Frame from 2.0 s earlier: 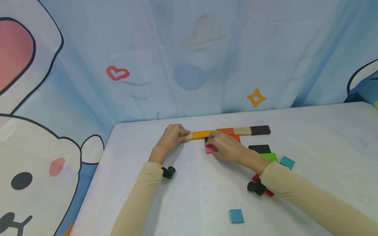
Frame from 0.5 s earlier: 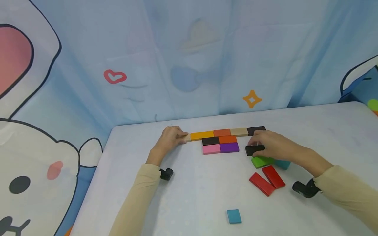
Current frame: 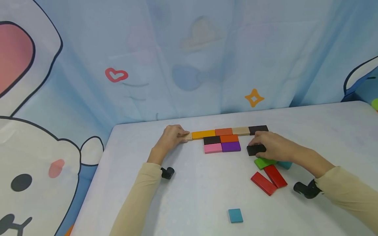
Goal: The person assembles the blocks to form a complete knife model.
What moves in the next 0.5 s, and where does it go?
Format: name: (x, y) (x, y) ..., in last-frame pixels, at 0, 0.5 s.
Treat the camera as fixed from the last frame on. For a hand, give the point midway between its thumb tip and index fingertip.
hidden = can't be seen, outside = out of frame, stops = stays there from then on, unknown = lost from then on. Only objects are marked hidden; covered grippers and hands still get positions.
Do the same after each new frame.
black rectangular block: (257, 149) (253, 143)
right hand: (261, 151) (257, 144)

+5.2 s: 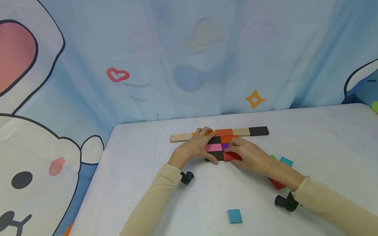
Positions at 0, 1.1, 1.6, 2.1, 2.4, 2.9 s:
red rectangular block: (278, 184) (278, 176) (279, 184) (263, 152) (251, 137) (246, 138)
right hand: (237, 157) (277, 177) (279, 183) (263, 154) (254, 139) (251, 140)

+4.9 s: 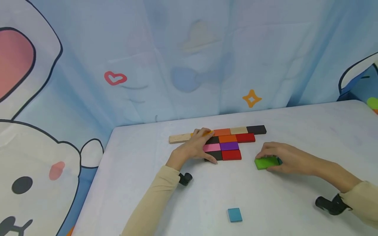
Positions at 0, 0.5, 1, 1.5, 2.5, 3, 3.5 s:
green rectangular block: (266, 163) (257, 149) (249, 144) stops
teal square block: (281, 162) (281, 162) (281, 162) (281, 162) (286, 161) (285, 158) (264, 135)
right hand: (269, 165) (260, 150) (253, 146) (253, 146) (286, 166) (286, 159) (269, 137)

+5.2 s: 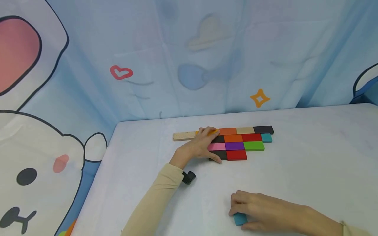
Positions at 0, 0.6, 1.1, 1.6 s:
teal square block: (240, 218) (249, 183) (252, 154) (252, 155)
right hand: (243, 221) (253, 184) (258, 155) (257, 156)

